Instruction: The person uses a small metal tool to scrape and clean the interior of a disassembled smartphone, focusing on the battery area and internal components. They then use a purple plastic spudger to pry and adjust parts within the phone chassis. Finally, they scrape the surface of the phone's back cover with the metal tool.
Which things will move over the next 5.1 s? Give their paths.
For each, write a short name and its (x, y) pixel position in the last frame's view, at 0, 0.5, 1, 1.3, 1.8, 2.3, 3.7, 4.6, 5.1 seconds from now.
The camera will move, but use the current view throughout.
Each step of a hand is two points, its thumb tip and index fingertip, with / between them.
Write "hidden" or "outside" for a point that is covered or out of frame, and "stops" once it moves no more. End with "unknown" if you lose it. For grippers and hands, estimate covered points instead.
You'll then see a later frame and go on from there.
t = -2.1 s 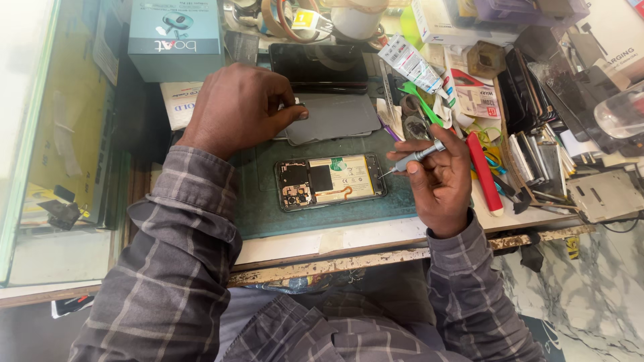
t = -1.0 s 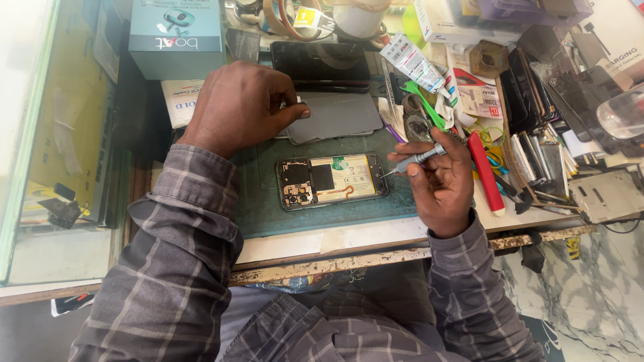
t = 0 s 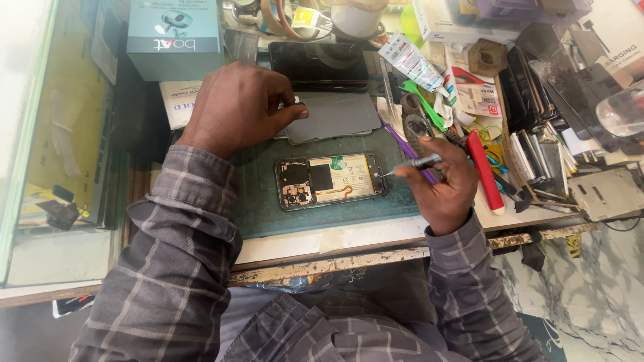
grey phone back cover: (327, 115) (327, 115) (327, 115) (327, 115) (327, 115) (327, 115) (327, 115) (346, 94) (351, 87)
left hand: (301, 111)/(284, 105) (301, 111)/(285, 104) (302, 112)/(285, 104) (301, 111)/(285, 105) (301, 111)/(284, 105) (301, 111)/(285, 104) (287, 149)/(287, 101) (292, 138)/(291, 80) (295, 124)/(304, 61)
right hand: (401, 169)/(424, 132) (402, 168)/(419, 132) (392, 169)/(418, 129) (392, 168)/(422, 128) (400, 167)/(418, 132) (393, 165)/(420, 128) (394, 99)/(394, 68) (350, 128)/(346, 82) (352, 112)/(353, 70)

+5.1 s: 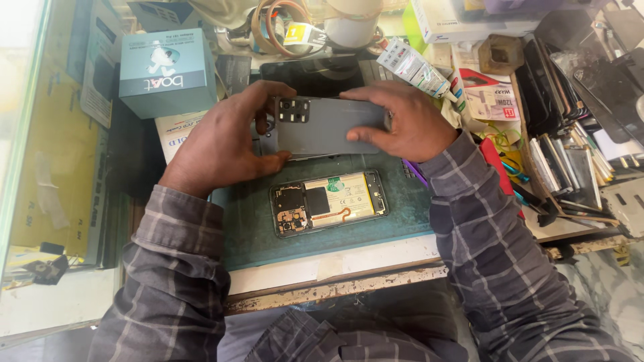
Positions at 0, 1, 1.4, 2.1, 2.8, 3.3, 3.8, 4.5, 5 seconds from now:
grey phone back cover: (331, 126) (327, 118) (325, 121) (319, 132) stops
thin metal scraper tool: hidden hidden hidden hidden hidden hidden (482, 185) (464, 212) (413, 232)
left hand: (286, 159)/(288, 94) (269, 111)/(267, 102) (267, 106)/(268, 104) (271, 115)/(266, 92) (274, 123)/(262, 107) (288, 129)/(284, 122) (283, 134)/(279, 126) (306, 166)/(296, 146) (317, 201)/(314, 170)
right hand: (348, 138)/(345, 95) (369, 98)/(359, 91) (361, 106)/(352, 97) (354, 116)/(348, 97) (407, 68)/(410, 61) (469, 173)/(472, 162) (471, 184)/(476, 168) (432, 194)/(443, 189) (387, 206)/(394, 199)

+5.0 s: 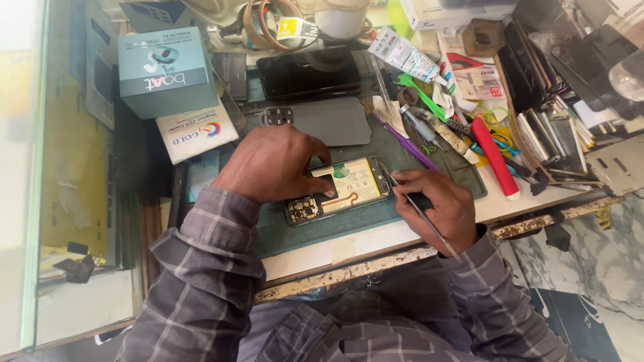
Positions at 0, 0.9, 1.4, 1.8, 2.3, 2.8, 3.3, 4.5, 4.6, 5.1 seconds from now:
opened smartphone with exposed battery: (337, 190) (343, 190) (342, 191) (342, 192) (341, 190) (341, 191) (340, 195) (365, 206) stops
thin metal scraper tool: (424, 216) (432, 208) (415, 208) (389, 215) (402, 207) (411, 204) (419, 199) (427, 203) (436, 202) (433, 194)
left hand: (330, 191)/(324, 162) (331, 199)/(333, 164) (330, 199)/(334, 164) (329, 201)/(333, 164) (328, 200)/(333, 163) (328, 200)/(333, 163) (341, 176)/(343, 162) (302, 199)/(298, 191) (304, 200)/(301, 192) (302, 209)/(298, 201)
right hand: (397, 193)/(404, 186) (398, 183)/(405, 178) (376, 186)/(383, 180) (353, 197)/(360, 191) (370, 189)/(377, 186) (376, 186)/(380, 183) (382, 189)/(387, 181) (393, 172)/(389, 159) (401, 171)/(397, 157) (393, 193)/(392, 182)

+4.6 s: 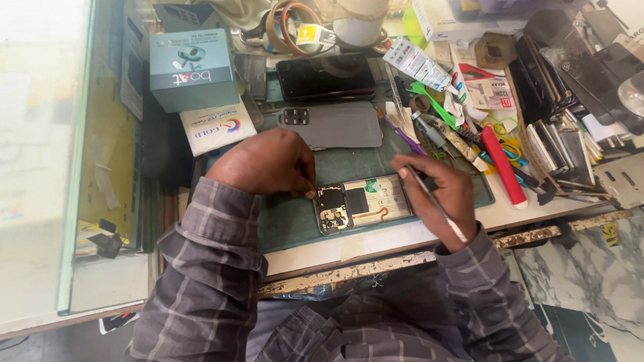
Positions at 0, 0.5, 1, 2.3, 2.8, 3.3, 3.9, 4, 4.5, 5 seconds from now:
thin metal scraper tool: (435, 201) (432, 193) (432, 202) (406, 201) (463, 192) (401, 201) (381, 202) (392, 199) (450, 180) (392, 181)
right hand: (403, 171)/(399, 157) (394, 191)/(394, 181) (394, 197)/(394, 190) (373, 199)/(375, 193) (424, 191)/(426, 184) (366, 199)/(368, 193) (348, 200)/(349, 195) (357, 198)/(358, 193) (405, 184)/(403, 176) (354, 189)/(352, 182)

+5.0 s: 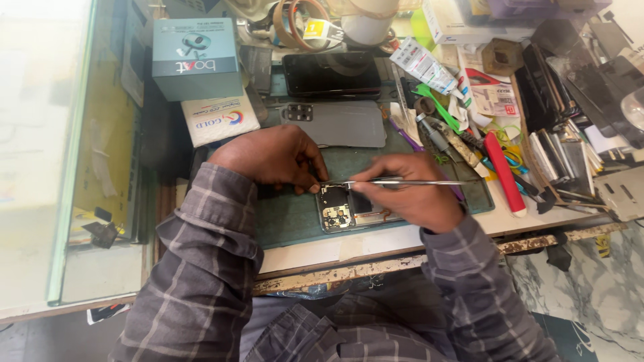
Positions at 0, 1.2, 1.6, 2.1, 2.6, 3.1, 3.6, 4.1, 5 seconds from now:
thin metal scraper tool: (399, 182) (433, 174) (432, 181) (448, 171) (433, 188) (463, 159) (415, 181) (400, 168) (398, 152)
left hand: (312, 190)/(324, 183) (325, 188)/(328, 178) (340, 184)/(331, 175) (321, 177)/(312, 167) (360, 173)/(361, 161) (335, 169)/(321, 162) (309, 192)/(299, 185) stops
right hand: (360, 188)/(359, 182) (395, 174)/(392, 166) (395, 176)/(394, 167) (426, 160)/(414, 148) (403, 187)/(389, 176) (424, 162)/(416, 153) (372, 186)/(369, 179) (360, 182)/(355, 175) (363, 174)/(354, 172)

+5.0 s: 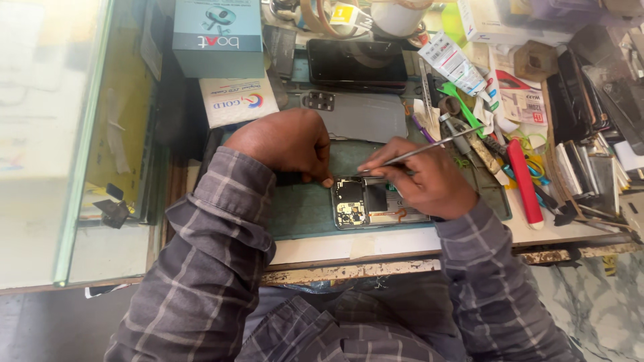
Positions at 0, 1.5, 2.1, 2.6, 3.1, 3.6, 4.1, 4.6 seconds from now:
thin metal scraper tool: (421, 150) (403, 160) (406, 177) (424, 169) (432, 164) (416, 176) (442, 160) (476, 145)
right hand: (381, 170)/(372, 167) (362, 178)/(353, 171) (361, 211)/(354, 206) (379, 196)/(373, 188) (384, 175)/(386, 170) (365, 182)/(367, 173) (422, 154)/(417, 162) (463, 144)/(465, 138)

